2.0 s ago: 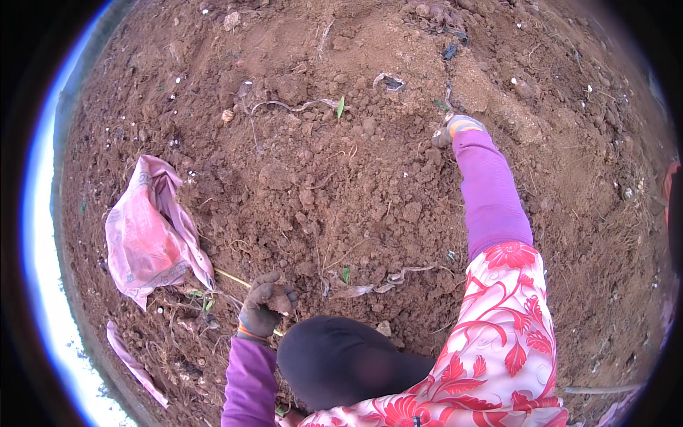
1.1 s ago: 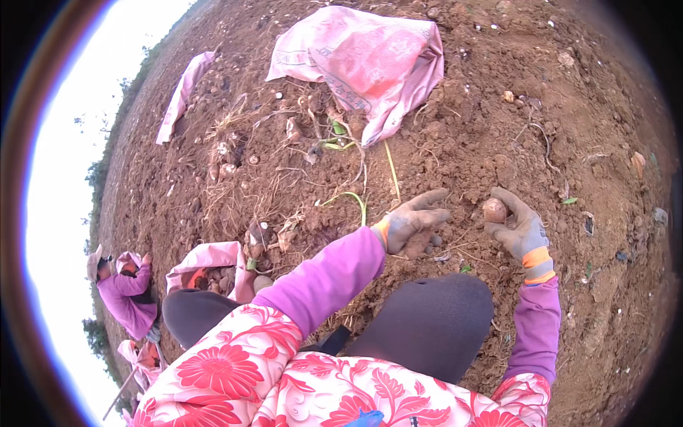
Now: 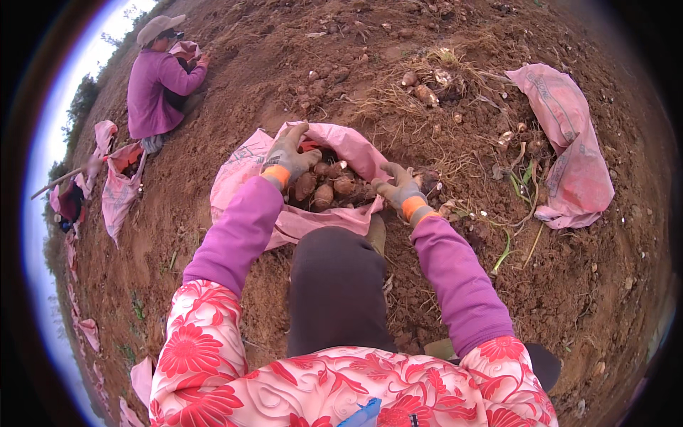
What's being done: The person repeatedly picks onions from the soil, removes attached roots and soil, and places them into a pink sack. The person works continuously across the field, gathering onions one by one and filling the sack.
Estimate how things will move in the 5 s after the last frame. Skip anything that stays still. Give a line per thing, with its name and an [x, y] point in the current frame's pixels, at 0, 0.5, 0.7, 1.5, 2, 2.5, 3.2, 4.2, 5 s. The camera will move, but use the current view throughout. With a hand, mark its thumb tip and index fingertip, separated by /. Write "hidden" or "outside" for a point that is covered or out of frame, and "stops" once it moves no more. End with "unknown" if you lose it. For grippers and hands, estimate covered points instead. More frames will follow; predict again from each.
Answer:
open pink sack of tubers: [304, 187] [303, 195] [288, 177] [317, 167] [311, 146] stops
dark round tuber: hidden hidden hidden hidden [547, 203] [521, 207] [485, 223] [509, 212] [509, 212]
left hand: [319, 155]/[302, 126] [275, 188]/[276, 182] [206, 146]/[211, 135] [264, 153]/[267, 143] [248, 186]/[240, 167] [307, 220]/[301, 208] [378, 198]/[374, 175] [444, 174]/[441, 159] [492, 135]/[486, 138]
right hand: [375, 183]/[383, 163] [377, 168]/[387, 168] [344, 137]/[345, 137] [476, 169]/[475, 165] [460, 260]/[465, 249] [508, 227]/[507, 217] [484, 224]/[489, 222] [512, 252]/[519, 261] [574, 164]/[582, 163]

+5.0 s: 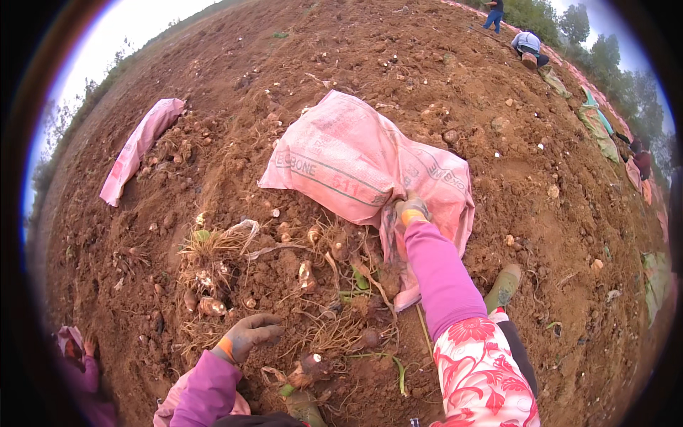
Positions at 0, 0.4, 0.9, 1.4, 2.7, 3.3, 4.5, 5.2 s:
empty pink printed sack: [368, 176] [387, 248] [393, 83] [311, 176] stops
long tuber with white patches: [306, 275] [306, 275] [306, 275] [306, 286] [326, 339] hidden [191, 417] hidden
green stalk with dry leaves: hidden hidden hidden hidden [385, 319] [376, 350] hidden [395, 354]
small tuber with pale tip: hidden hidden [250, 301] [250, 301] [250, 301] [250, 301] [250, 301] [237, 319]
left hand: [275, 327]/[278, 319] [262, 254]/[304, 234] [156, 119]/[173, 120] [250, 325]/[261, 323] [334, 376]/[338, 372] [360, 357]/[349, 334] [195, 412]/[186, 407] [254, 337]/[246, 321]
right hand: [398, 203]/[408, 187] [408, 395]/[409, 375] [365, 62]/[388, 21] [302, 307]/[312, 290] [347, 348]/[348, 332] [381, 307]/[381, 307] [369, 365]/[371, 341] [394, 364]/[403, 333]

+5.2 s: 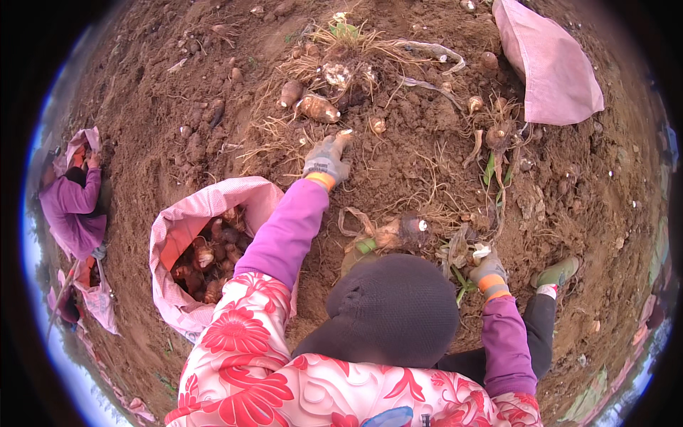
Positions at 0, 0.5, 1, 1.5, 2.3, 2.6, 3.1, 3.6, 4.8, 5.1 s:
green stalk with dry leaves: [470, 262] [472, 252] [453, 253] [432, 223] [466, 208] stops
small tuber with pale tip: [341, 139] [342, 133] [342, 132] [416, 169] [390, 192] hidden hidden hidden hidden hidden
reddish brown tuber: hidden [358, 100] [359, 100] [440, 159] [400, 152] [228, 222] hidden hidden hidden hidden
rooty tuber with cut white end: hidden hidden hidden hidden hidden hidden hidden hidden [450, 238] [555, 237]
left hand: [349, 167]/[346, 145] [383, 125]/[365, 113] [391, 129]/[368, 109] [416, 152]/[428, 143] [393, 157]/[401, 152] [230, 236]/[236, 226] [355, 132]/[345, 115] [347, 177]/[351, 154] [342, 168]/[332, 112] [432, 372]/[438, 312]
right hand: [464, 271]/[486, 247] [458, 260]/[480, 240] [449, 243]/[465, 225] [442, 189]/[462, 154] [392, 226]/[397, 174] [421, 235]/[430, 210] [448, 251]/[454, 236] [347, 144]/[361, 123] [469, 225]/[472, 213] [553, 262]/[571, 238]

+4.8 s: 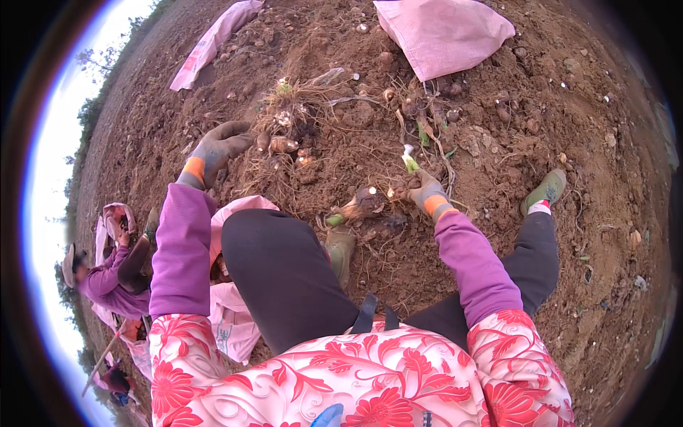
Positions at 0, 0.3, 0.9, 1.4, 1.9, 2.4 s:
rooty tuber with cut white end: [399, 193] [410, 116] [371, 201] [348, 205] [377, 230] [396, 175]
left hand: [254, 139]/[255, 125] [283, 189]/[291, 167] [319, 225]/[320, 218] [363, 226]/[349, 196] [359, 243]/[367, 205] [298, 183]/[308, 167]
right hand: [406, 174]/[410, 167] [427, 133]/[440, 112] [380, 215]/[377, 200] [369, 266]/[367, 241] [390, 238]/[388, 220] [421, 209]/[409, 195]

